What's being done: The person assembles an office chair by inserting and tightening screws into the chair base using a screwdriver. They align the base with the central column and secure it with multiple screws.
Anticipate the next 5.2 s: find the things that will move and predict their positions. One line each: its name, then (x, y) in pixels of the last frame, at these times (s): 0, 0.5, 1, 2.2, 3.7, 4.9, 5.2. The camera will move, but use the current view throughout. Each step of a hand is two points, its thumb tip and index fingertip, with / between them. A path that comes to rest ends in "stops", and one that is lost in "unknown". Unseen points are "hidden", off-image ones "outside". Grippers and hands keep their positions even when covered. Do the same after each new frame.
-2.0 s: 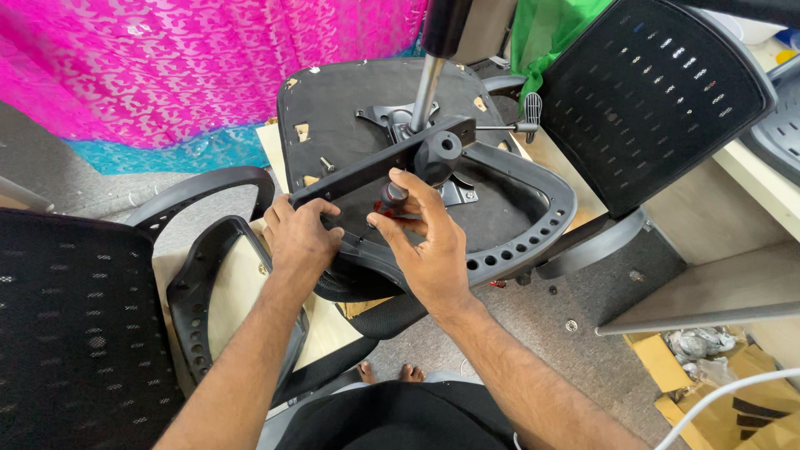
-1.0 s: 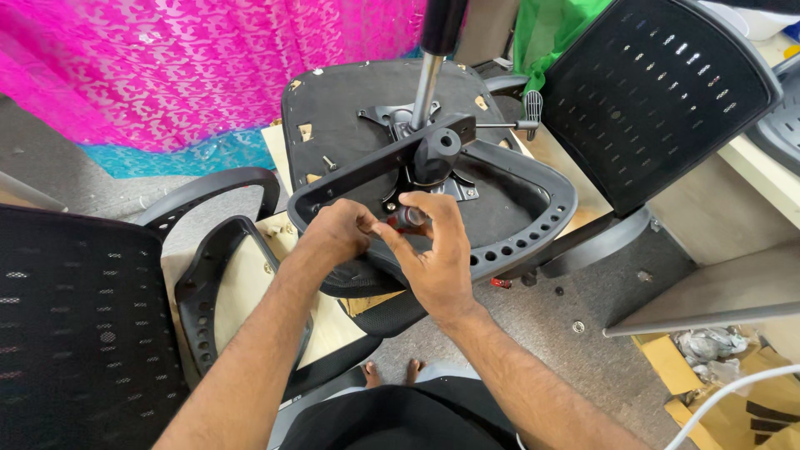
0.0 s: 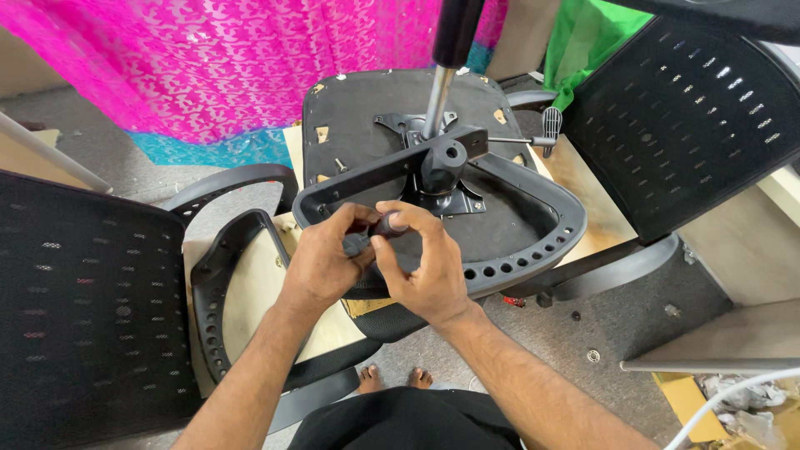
red and black screwdriver: (379, 226) (379, 229) (375, 232) (381, 222) (371, 214) (363, 213) (366, 211)
left hand: (377, 247)/(373, 214) (375, 253)/(365, 220) (371, 259)/(371, 223) (378, 243)/(362, 212) (372, 240)/(363, 206) (368, 234)/(348, 205) (365, 237)/(359, 205)
right hand: (380, 239)/(399, 216) (375, 245)/(393, 217) (376, 247)/(391, 226) (383, 240)/(398, 215) (377, 234)/(381, 214) (361, 228)/(368, 199) (368, 224)/(373, 199)

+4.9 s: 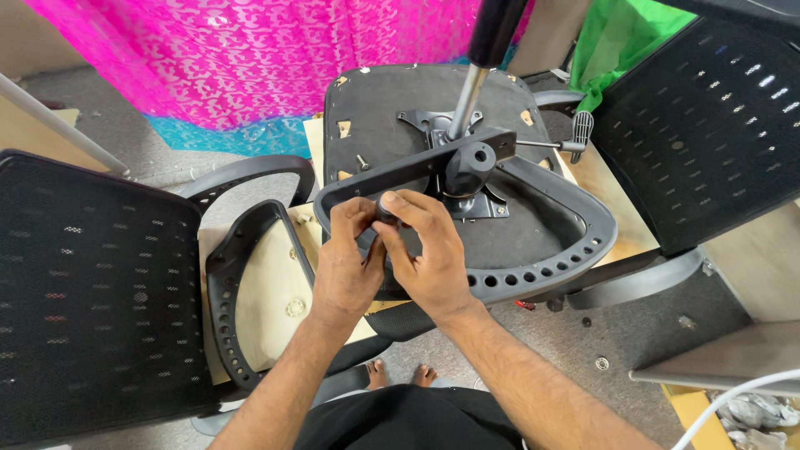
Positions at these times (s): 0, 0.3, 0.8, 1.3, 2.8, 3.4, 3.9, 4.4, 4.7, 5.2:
red and black screwdriver: (384, 214) (387, 211) (389, 213) (383, 208) (370, 202) stops
left hand: (386, 234)/(368, 204) (383, 237)/(379, 205) (394, 232)/(385, 203) (390, 231)/(375, 197) (383, 226)/(363, 197) stops
right hand: (381, 228)/(392, 200) (389, 225)/(397, 200) (384, 220)/(394, 196) (375, 218)/(384, 186) (368, 209)/(371, 184) (380, 210)/(379, 184) (378, 215)/(380, 188) (371, 214)/(372, 187) (379, 215)/(376, 187) (373, 211)/(377, 185)

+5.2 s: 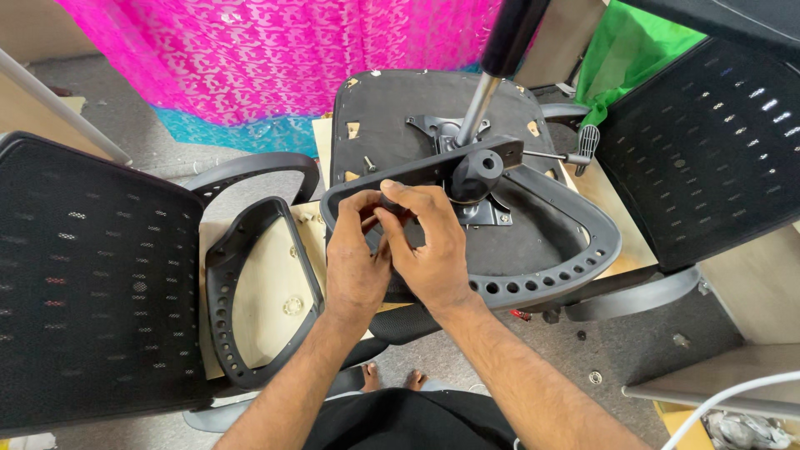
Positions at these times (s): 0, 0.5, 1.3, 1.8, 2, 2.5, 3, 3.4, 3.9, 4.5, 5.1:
red and black screwdriver: (386, 204) (383, 202) (384, 205) (399, 199) (400, 198) (398, 203) (404, 225) (485, 202) (507, 241) (563, 245) (647, 250)
left hand: (394, 226)/(378, 196) (390, 222)/(378, 194) (386, 230)/(370, 183) (386, 223)/(387, 178) (386, 220)/(389, 178) (381, 218)/(387, 181) (342, 255)/(369, 219) (355, 226)/(369, 222) (410, 241)/(417, 235) (423, 243)/(427, 237) (450, 223)/(444, 220)
right hand: (383, 213)/(389, 187) (390, 213)/(385, 185) (389, 215)/(382, 186) (388, 205)/(394, 176) (400, 209)/(398, 178) (390, 214)/(395, 186) (396, 235)/(407, 205) (480, 210)/(518, 177) (501, 251)/(533, 233) (555, 250)/(600, 232) (673, 249)/(731, 242)

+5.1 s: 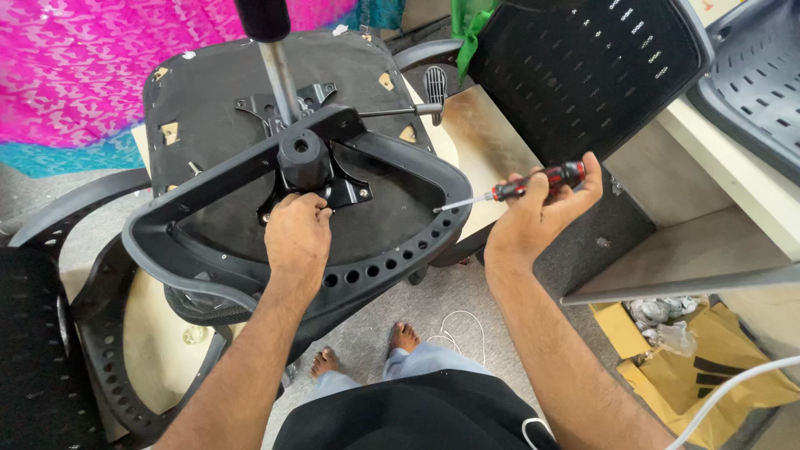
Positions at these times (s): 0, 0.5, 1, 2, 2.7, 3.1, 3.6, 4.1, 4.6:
red and black screwdriver: (519, 188) (514, 200) (509, 195) (491, 181) (483, 205) (472, 219) (449, 220) (436, 212) (432, 218)
black plastic chair frame with holes and round hub: (305, 166) (305, 166) (305, 166) (321, 168) stops
small metal screw: hidden (327, 211) hidden hidden hidden hidden hidden (403, 213) (397, 219)
left hand: (328, 210)/(323, 208) (326, 213)/(319, 198) (334, 216)/(328, 221) (329, 222)/(325, 230) (333, 216)/(331, 214) (329, 215)/(329, 220) (365, 211)/(359, 211) (398, 212)/(401, 220) (393, 217)/(396, 231)
right hand: (540, 180)/(588, 159) (546, 191)/(571, 189) (544, 185)/(560, 178) (464, 177)/(474, 172) (453, 208)/(464, 206) (440, 229)/(453, 237) (424, 237)/(440, 225) (410, 219)/(411, 206) (404, 225)/(406, 217)

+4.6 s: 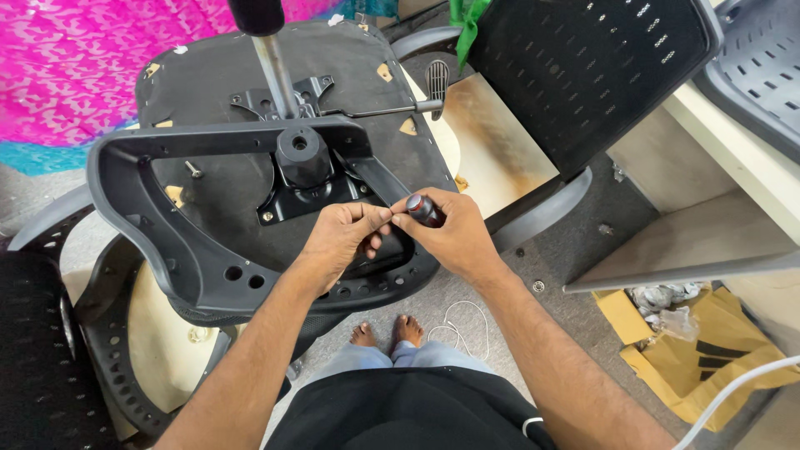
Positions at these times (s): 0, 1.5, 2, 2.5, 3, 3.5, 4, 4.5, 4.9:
red and black screwdriver: (426, 212) (441, 229) (425, 235) (414, 233) (415, 225) (419, 225) (420, 227) (434, 208) (433, 177)
small metal screw: (390, 214) (410, 253) hidden hidden hidden (410, 248) stops
left hand: (386, 212)/(390, 226) (407, 260)/(399, 273) (399, 263)/(405, 254) (407, 260)/(409, 256) (412, 260)/(407, 257) (407, 259)/(407, 252) (409, 257)/(408, 251) (413, 254)/(400, 256) (413, 255)/(393, 256)
right hand: (396, 220)/(399, 212) (425, 240)/(434, 234) (423, 246)/(423, 238) (412, 242)/(424, 231) (419, 247)/(422, 232) (420, 246)/(424, 236) (424, 244)/(423, 239) (423, 226)/(432, 215) (426, 200)/(414, 147)

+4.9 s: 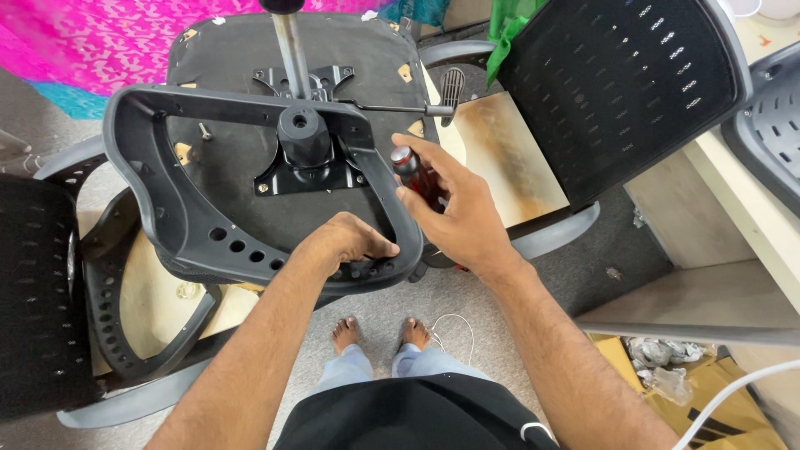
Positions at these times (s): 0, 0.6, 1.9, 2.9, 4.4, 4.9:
red and black screwdriver: (414, 177) (426, 180) (408, 197) (405, 201) (405, 200) (401, 195)
right hand: (404, 199)/(400, 145) (409, 197)/(427, 137) (412, 201)/(417, 143) (408, 204)/(404, 165) (399, 208)/(403, 172) (391, 213)/(399, 164)

